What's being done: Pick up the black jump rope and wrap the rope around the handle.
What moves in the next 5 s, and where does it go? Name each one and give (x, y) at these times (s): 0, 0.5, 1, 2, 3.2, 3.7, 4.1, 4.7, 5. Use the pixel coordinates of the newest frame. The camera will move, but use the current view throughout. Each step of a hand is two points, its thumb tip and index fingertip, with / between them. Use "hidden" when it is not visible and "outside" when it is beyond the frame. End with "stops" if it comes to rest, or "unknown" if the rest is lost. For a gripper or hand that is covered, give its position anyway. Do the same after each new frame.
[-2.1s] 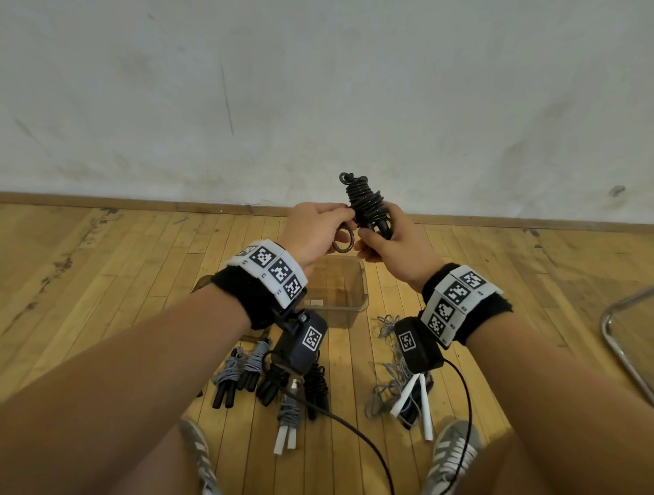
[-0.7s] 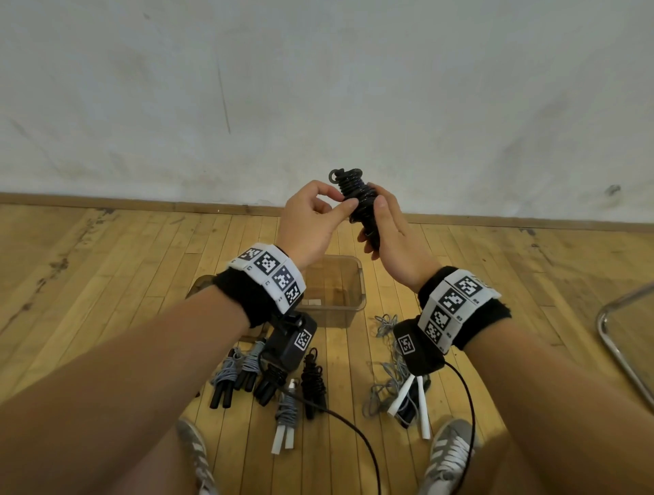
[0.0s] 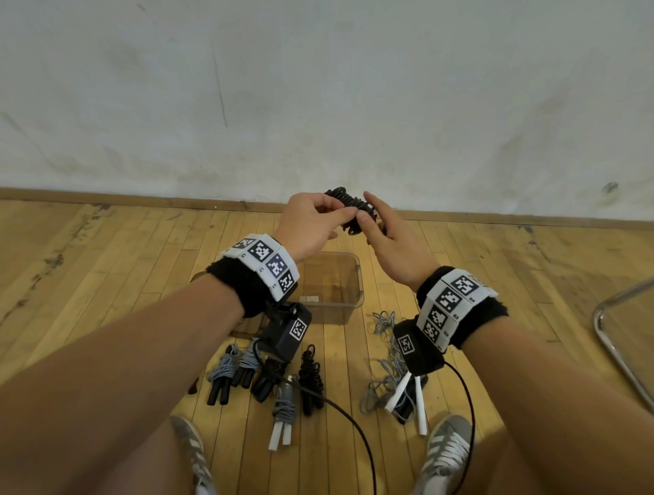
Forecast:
black jump rope: (354, 210) (361, 215) (364, 219) (360, 225) (361, 221) (365, 226) (365, 222) (367, 225) (364, 231)
right hand: (360, 210)/(365, 189) (364, 208)/(361, 203) (376, 200)/(358, 211) (364, 207)/(358, 206) (367, 197)/(363, 210) (375, 208)/(363, 217) (376, 211)/(367, 212) (367, 222)/(374, 203) (346, 244)/(371, 206)

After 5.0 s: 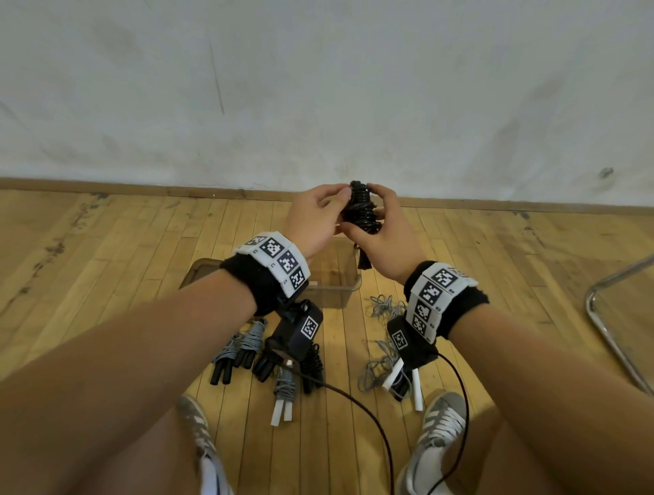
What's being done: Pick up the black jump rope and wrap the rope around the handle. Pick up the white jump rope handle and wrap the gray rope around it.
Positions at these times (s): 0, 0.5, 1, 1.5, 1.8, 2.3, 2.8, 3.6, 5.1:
black jump rope: (361, 212) (352, 275) (344, 334) (333, 356) stops
gray jump rope with white handles: (404, 378) (404, 378) (404, 378) (404, 378) (404, 378) (409, 339) (400, 331) (380, 277) (354, 147)
left hand: (343, 190)/(349, 186) (344, 258)/(344, 253) (339, 316)/(338, 312) (336, 332)/(333, 327) (375, 322)/(381, 321) (399, 349)/(401, 356) (392, 347)/(393, 349) (366, 261)/(352, 255) (315, 149)/(342, 169)
right hand: (343, 222)/(368, 185) (337, 279)/(356, 254) (332, 333)/(345, 314) (340, 342)/(341, 328) (389, 319)/(390, 318) (409, 357)/(416, 360) (398, 339)/(412, 345) (360, 248)/(359, 251) (342, 181)/(346, 165)

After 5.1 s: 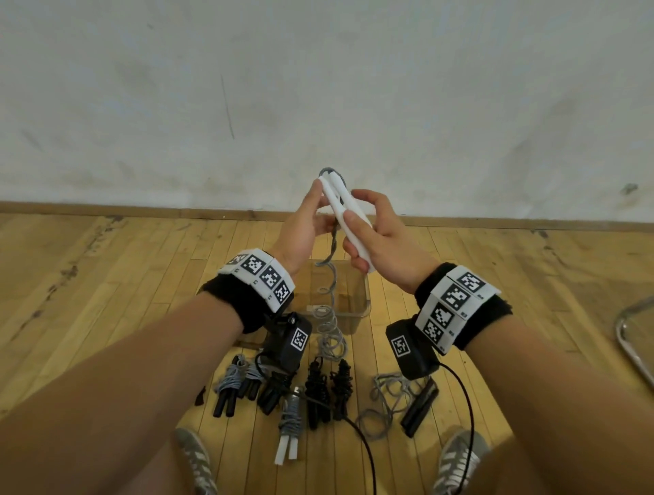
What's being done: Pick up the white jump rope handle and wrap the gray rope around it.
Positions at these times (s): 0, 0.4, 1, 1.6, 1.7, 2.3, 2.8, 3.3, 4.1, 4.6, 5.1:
gray jump rope with white handles: (343, 211) (367, 213) (355, 263) (383, 217) (384, 221) (377, 279) (382, 226) (392, 245) (371, 244) (369, 249) (362, 229)
left hand: (317, 181)/(347, 198) (353, 227)/(351, 229) (350, 227)/(336, 226) (354, 217)/(367, 227) (357, 221)/(366, 225) (353, 236)/(350, 245) (327, 213)/(337, 220) (373, 242)/(372, 257) (332, 207)/(358, 212) (359, 215)/(350, 226) (348, 209)/(359, 227)
right hand: (345, 213)/(350, 195) (365, 220)/(366, 223) (352, 266)/(360, 273) (371, 218)/(370, 225) (372, 220)/(371, 226) (363, 276)/(366, 278) (365, 234)/(362, 243) (374, 240)/(385, 254) (361, 248)/(372, 265) (355, 247)/(358, 253) (358, 231)/(358, 222)

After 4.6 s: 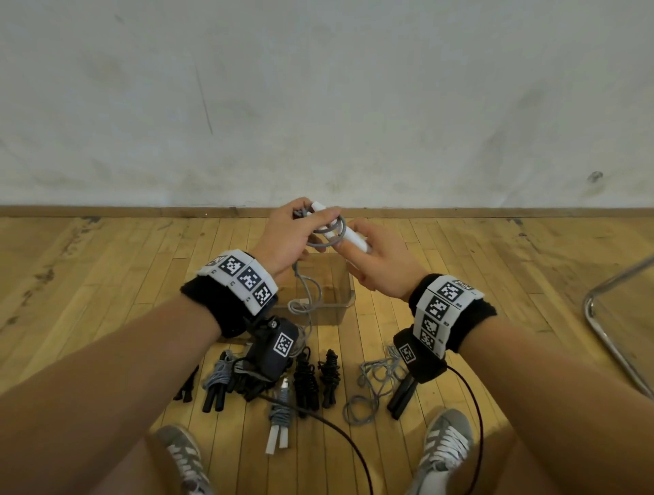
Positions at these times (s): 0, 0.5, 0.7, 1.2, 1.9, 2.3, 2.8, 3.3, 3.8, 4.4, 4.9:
gray jump rope with white handles: (335, 229) (337, 214) (350, 209) (358, 235) (359, 191) (361, 201) (346, 244) (360, 185) (357, 202) (337, 221) (350, 196)
left hand: (336, 205)/(328, 215) (326, 200)/(338, 217) (338, 226)/(344, 230) (343, 230)/(335, 242) (335, 200)/(340, 215) (344, 213)/(350, 231) (341, 231)/(326, 237) (315, 179)/(333, 181) (340, 219)/(353, 232) (335, 198)/(340, 224) (336, 200)/(345, 214)
right hand: (334, 236)/(337, 241) (336, 220)/(336, 212) (347, 216)/(351, 213) (359, 239)/(366, 237) (357, 200)/(354, 200) (362, 208)/(364, 211) (340, 246)/(347, 246) (359, 197)/(354, 208) (355, 209)/(358, 197) (337, 236)/(341, 202) (356, 215)/(353, 193)

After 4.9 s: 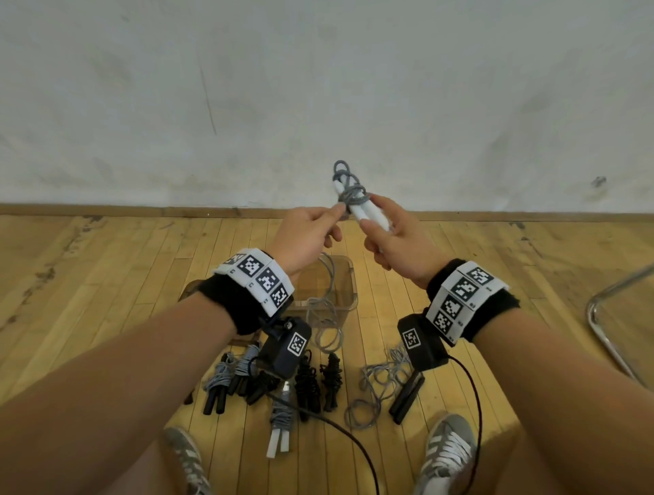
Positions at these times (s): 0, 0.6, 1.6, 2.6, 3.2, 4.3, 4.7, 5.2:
gray jump rope with white handles: (357, 200) (346, 259) (364, 195) (340, 217) (357, 201) (360, 194) (352, 200) (338, 208)
left hand: (343, 204)/(351, 218) (346, 217)/(345, 234) (348, 206)/(348, 232) (332, 197)/(318, 220) (340, 213)/(350, 229) (338, 214)/(343, 220) (339, 207)/(349, 224) (349, 197)/(346, 235)
right hand: (363, 219)/(360, 196) (359, 270)/(353, 262) (372, 208)/(375, 196) (344, 229)/(343, 205) (364, 221)/(363, 196) (365, 217)/(366, 187) (371, 208)/(363, 189) (344, 231)/(347, 195)

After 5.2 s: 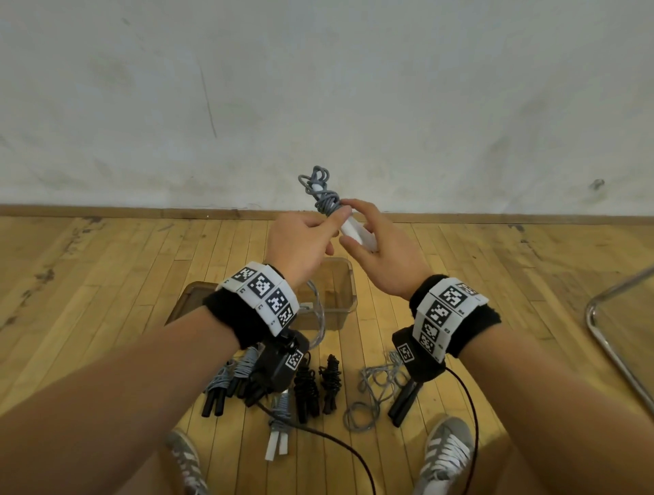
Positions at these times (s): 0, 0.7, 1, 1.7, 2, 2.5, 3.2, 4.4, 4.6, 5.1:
gray jump rope with white handles: (337, 210) (360, 199) (359, 206) (347, 209) (354, 209) (353, 208) (345, 201) (345, 201) (345, 198) (353, 198)
left hand: (348, 200)/(345, 238) (341, 213)/(344, 237) (342, 214)/(348, 231) (342, 202)/(346, 229) (342, 222)/(338, 229) (342, 219)/(348, 231) (340, 204)/(345, 227) (341, 196)/(343, 230) (342, 200)/(343, 229) (345, 219)/(346, 219)
right hand: (342, 234)/(346, 198) (360, 228)/(368, 192) (361, 230)/(367, 194) (343, 230)/(346, 205) (360, 233)/(371, 200) (372, 215)/(363, 201) (341, 225)/(353, 198) (344, 223)/(361, 187) (348, 223)/(342, 227) (362, 221)/(367, 186)

